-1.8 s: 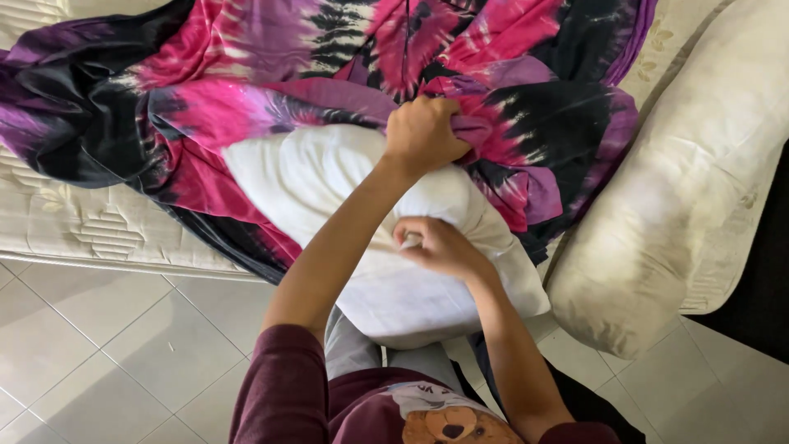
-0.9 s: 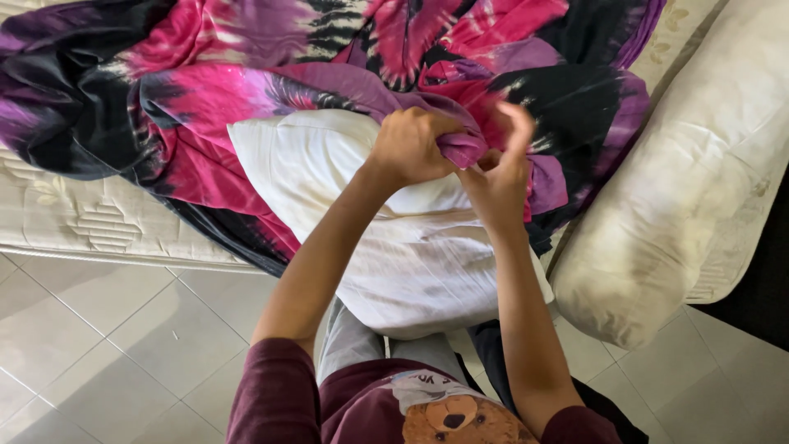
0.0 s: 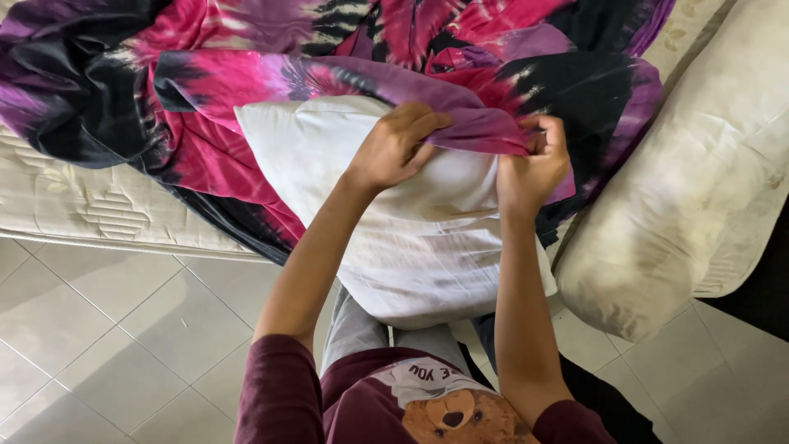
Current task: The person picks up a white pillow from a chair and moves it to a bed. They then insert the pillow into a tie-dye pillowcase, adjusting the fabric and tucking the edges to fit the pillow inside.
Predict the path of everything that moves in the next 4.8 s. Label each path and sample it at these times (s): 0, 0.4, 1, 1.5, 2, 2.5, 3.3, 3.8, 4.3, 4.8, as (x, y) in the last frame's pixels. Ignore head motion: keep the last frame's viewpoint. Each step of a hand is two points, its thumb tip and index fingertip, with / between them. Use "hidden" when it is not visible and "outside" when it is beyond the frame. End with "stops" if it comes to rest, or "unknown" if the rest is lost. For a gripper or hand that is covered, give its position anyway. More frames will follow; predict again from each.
white rectangular pillow: (401, 216) (411, 214) (421, 217) (430, 226) (419, 226) (423, 225) (427, 226) (429, 220) (452, 226) (477, 193)
tie-dye pillowcase: (357, 89) (381, 83) (395, 97) (405, 90) (402, 91) (404, 102) (425, 112) (432, 104) (448, 91) (388, 77)
left hand: (433, 137)/(448, 123) (379, 63)/(397, 37) (430, 114)/(423, 126) (457, 140)/(444, 135) (392, 88)/(408, 69) (306, 95)/(303, 86) (264, 44)/(268, 29) (289, 69)/(292, 59) (333, 149)/(322, 137) (414, 161)/(391, 140)
right hand: (497, 125)/(516, 123) (519, 153)/(534, 164) (527, 162)/(596, 132) (452, 178)/(454, 173) (470, 182)/(473, 171) (489, 195)/(494, 198) (500, 200)/(530, 211) (504, 214)/(534, 214) (574, 154)/(596, 166) (417, 177)/(418, 148)

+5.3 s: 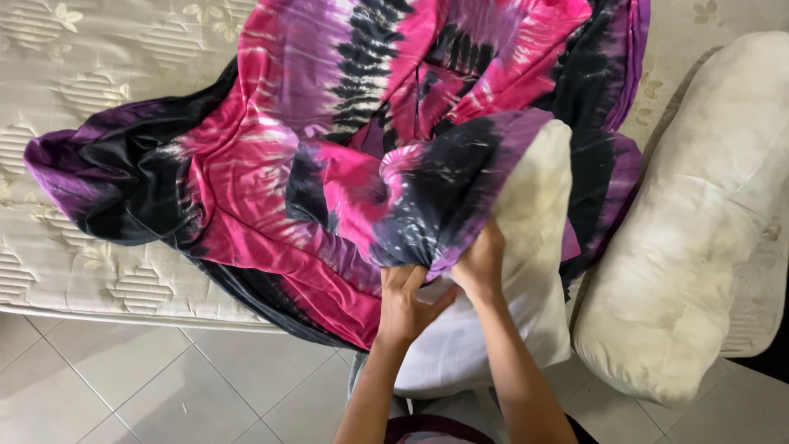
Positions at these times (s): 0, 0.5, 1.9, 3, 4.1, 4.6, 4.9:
white rectangular pillow: (481, 265) (475, 262) (454, 255) (445, 258) (433, 261) (432, 260) (429, 255)
tie-dye pillowcase: (419, 191) (424, 181) (418, 153) (421, 179) (403, 182) (411, 178) (401, 167)
left hand: (460, 287)/(433, 281) (414, 264)/(401, 263) (422, 182)/(421, 177) (527, 211)/(540, 205) (473, 210)/(437, 212) (494, 242)/(465, 198) (477, 205)/(443, 170)
right hand: (434, 256)/(449, 223) (499, 184)/(496, 198) (500, 200)/(525, 176) (506, 231)/(501, 214) (499, 220)/(491, 219) (511, 232)/(510, 231) (496, 197)/(494, 181)

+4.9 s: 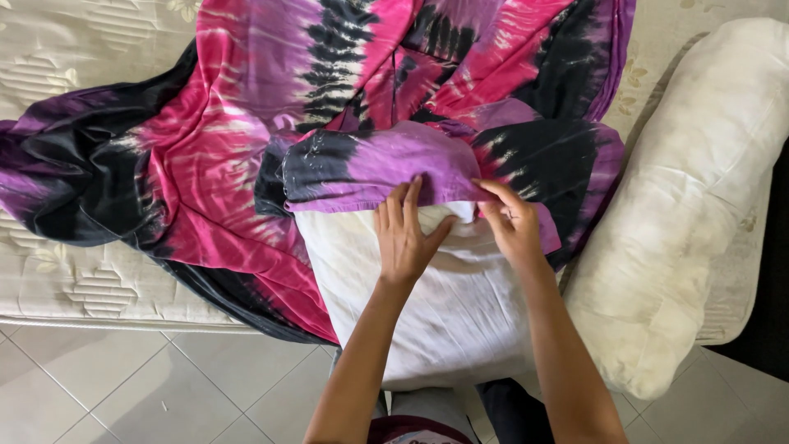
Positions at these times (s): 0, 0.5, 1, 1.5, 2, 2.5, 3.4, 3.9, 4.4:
white rectangular pillow: (407, 265) (400, 263) (413, 265) (429, 260) (448, 276) (492, 281) (494, 300) (482, 299) (462, 292)
tie-dye pillowcase: (376, 170) (373, 178) (380, 164) (379, 154) (398, 155) (425, 171) (431, 179) (417, 176) (422, 196)
left hand: (458, 213)/(420, 175) (413, 193)/(414, 183) (360, 230)/(347, 201) (354, 241)/(356, 207) (351, 210)/(341, 186) (418, 230)/(426, 228) (466, 235)/(466, 222) (459, 241)/(446, 232) (392, 245)/(391, 232)
right hand: (479, 202)/(477, 185) (481, 255)/(473, 247) (496, 201)/(497, 188) (387, 264)/(388, 266) (496, 309)/(497, 292) (422, 301)/(506, 283) (482, 276)/(523, 266) (493, 211)/(492, 171) (444, 302)/(446, 302)

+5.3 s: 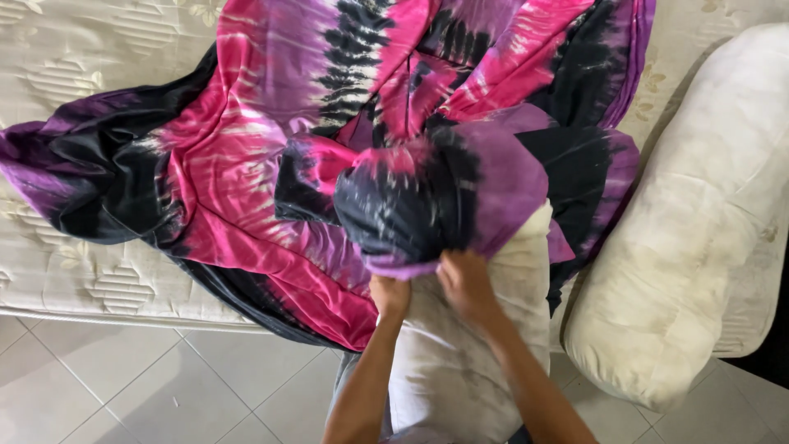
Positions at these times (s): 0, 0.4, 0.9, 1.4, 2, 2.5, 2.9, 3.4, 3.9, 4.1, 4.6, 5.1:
white rectangular pillow: (462, 284) (451, 284) (443, 288) (436, 282) (403, 269) (376, 263) (377, 261) (375, 266) (381, 268) (387, 270) stops
tie-dye pillowcase: (425, 197) (416, 188) (415, 191) (408, 174) (402, 162) (368, 162) (367, 162) (381, 190) (388, 178) (396, 182) (398, 186) (397, 166)
left hand: (405, 267)/(395, 266) (404, 263)/(374, 262) (416, 303)/(394, 313) (375, 286)/(370, 284) (332, 265)/(303, 255) (432, 255)/(419, 257) (435, 250)/(424, 249) (415, 253)/(423, 256) (421, 220)/(424, 216) (419, 244)/(424, 241) (443, 270)/(443, 269) (414, 290)/(413, 254)
right hand: (438, 269)/(443, 267) (465, 233)/(462, 215) (490, 237)/(490, 230) (495, 215)/(492, 204) (477, 248)/(487, 243) (472, 240)/(478, 217) (458, 199)/(445, 207) (477, 297)/(472, 304) (488, 260)/(478, 257) (492, 257)/(481, 251) (449, 259)/(449, 247) (469, 255)/(486, 226)

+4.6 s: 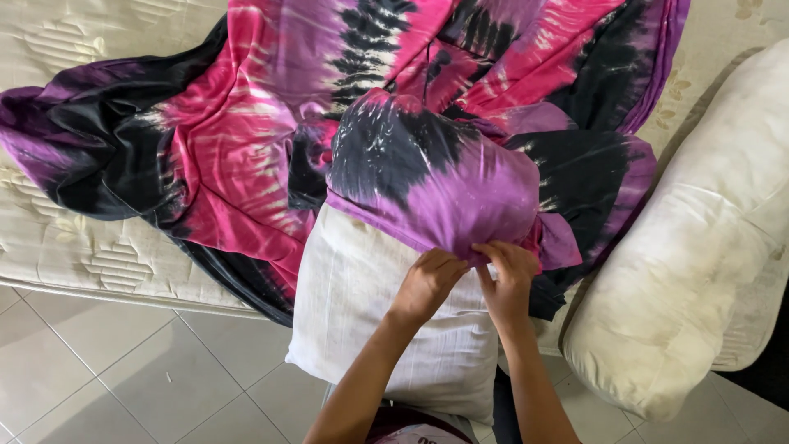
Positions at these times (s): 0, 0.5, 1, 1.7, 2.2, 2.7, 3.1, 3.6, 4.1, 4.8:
white rectangular pillow: (409, 261) (409, 262) (420, 264) (411, 267) (405, 268) (401, 274) (403, 273) (401, 276) (400, 282) (389, 285)
tie-dye pillowcase: (425, 179) (421, 157) (427, 155) (378, 150) (369, 151) (377, 167) (380, 175) (385, 185) (389, 189) (394, 140)
left hand: (467, 268)/(466, 267) (430, 285)/(432, 249) (385, 285)/(343, 272) (307, 257)/(339, 259) (327, 237)/(319, 215) (350, 227)/(342, 203) (375, 251)/(362, 245) (333, 224)/(332, 217) (359, 258)/(367, 243) (410, 266)/(404, 256)
right hand: (473, 257)/(474, 245) (490, 253)/(510, 225) (497, 286)/(488, 278) (332, 308)/(352, 304) (397, 174)/(403, 159) (416, 200)/(417, 204) (434, 201)/(429, 189) (421, 260)/(430, 252) (475, 193)/(501, 157) (357, 139)/(343, 130)

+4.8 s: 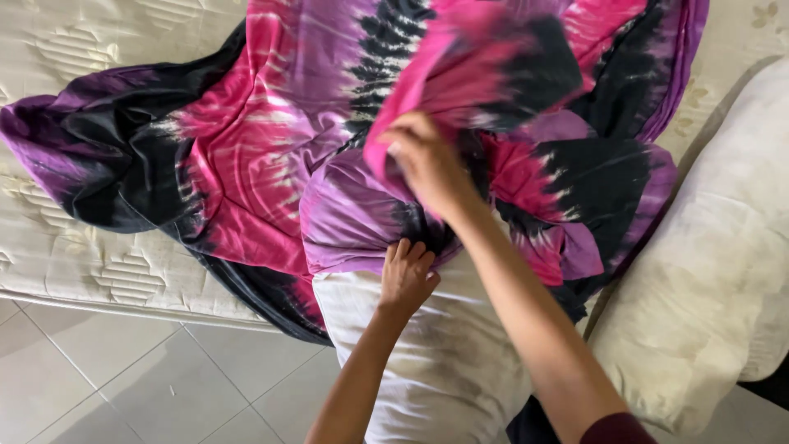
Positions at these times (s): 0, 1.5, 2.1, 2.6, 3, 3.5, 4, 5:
white rectangular pillow: (413, 294) (410, 287) (425, 277) (424, 287) (416, 286) (412, 293) (409, 295) (415, 285)
tie-dye pillowcase: (425, 148) (456, 177) (457, 169) (454, 183) (454, 192) (453, 182) (449, 180) (467, 170)
left hand: (434, 274)/(428, 264) (360, 262)/(335, 280) (530, 330)/(491, 316) (467, 303)/(468, 333) (444, 283)/(460, 317) (439, 296)/(439, 290) (342, 274)/(336, 289) (377, 284)/(370, 265)
right hand: (391, 148)/(377, 139) (488, 306)/(499, 289) (533, 249)/(533, 251) (519, 285)/(518, 266) (496, 320)/(490, 331) (510, 286)/(508, 275) (438, 273)/(436, 263) (453, 211)/(442, 216)

